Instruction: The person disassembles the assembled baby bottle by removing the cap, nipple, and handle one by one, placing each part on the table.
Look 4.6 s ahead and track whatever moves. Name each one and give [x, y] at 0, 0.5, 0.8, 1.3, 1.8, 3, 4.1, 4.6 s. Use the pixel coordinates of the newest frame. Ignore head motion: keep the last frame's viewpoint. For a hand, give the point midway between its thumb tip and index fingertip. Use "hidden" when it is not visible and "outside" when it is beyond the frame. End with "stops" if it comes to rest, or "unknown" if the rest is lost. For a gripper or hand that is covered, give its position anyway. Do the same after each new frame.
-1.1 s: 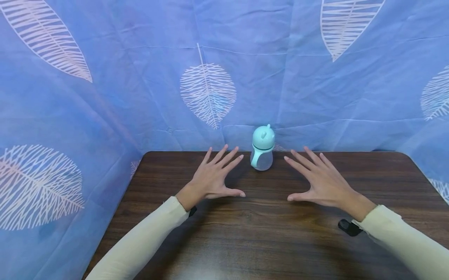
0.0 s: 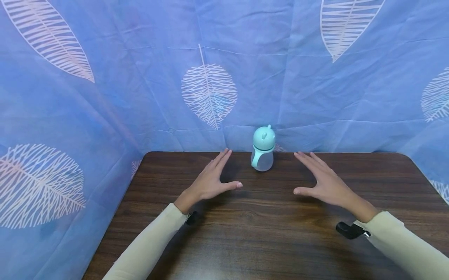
clear baby bottle with mint handles: [262, 159] [262, 159] [262, 159] [263, 160] [263, 160] [263, 165] [265, 179] [265, 182]
mint bottle cap with ears: [265, 137] [265, 137] [265, 137] [265, 138] [264, 138] [265, 144] [267, 158] [267, 162]
left hand: [242, 165] [245, 156] [255, 154] [261, 154] [261, 154] [257, 158] [256, 167] [257, 170]
right hand: [299, 171] [296, 154] [284, 154] [274, 156] [276, 156] [277, 163] [279, 177] [279, 180]

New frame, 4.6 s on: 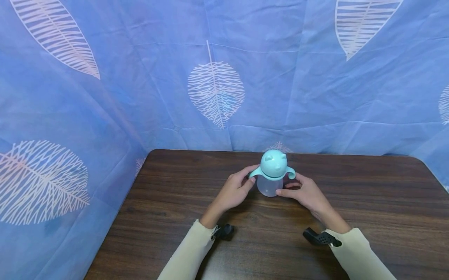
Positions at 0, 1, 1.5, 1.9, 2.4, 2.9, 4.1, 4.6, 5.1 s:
left hand: [263, 171] [270, 164] [272, 164] [275, 165] [276, 165] [275, 165] [278, 168] stops
right hand: [285, 182] [284, 161] [281, 159] [280, 161] [281, 160] [279, 161] [274, 158] stops

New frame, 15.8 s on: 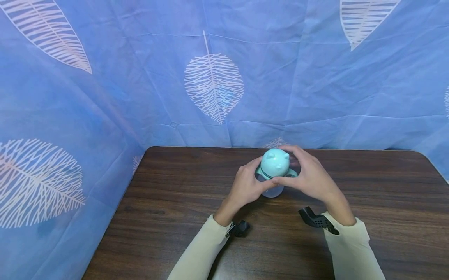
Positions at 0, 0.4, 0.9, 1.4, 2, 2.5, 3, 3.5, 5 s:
mint bottle cap with ears: [275, 163] [275, 163] [276, 161] [280, 156] [293, 148] [309, 146] [321, 147] [328, 149] [322, 165]
right hand: [281, 163] [282, 163] [283, 162] [286, 157] [299, 150] [316, 147] [328, 148] [334, 150] [330, 166]

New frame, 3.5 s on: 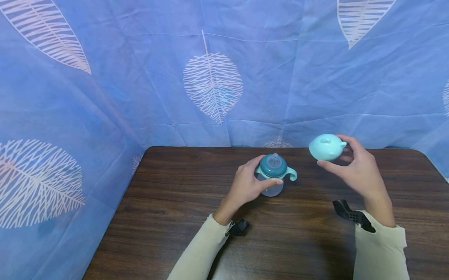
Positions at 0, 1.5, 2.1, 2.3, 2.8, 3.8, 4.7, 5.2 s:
mint bottle cap with ears: [327, 147] [321, 163] [321, 167] stops
right hand: [333, 148] [329, 164] [329, 168] [329, 169] [329, 171] [315, 153] [279, 164] [276, 165]

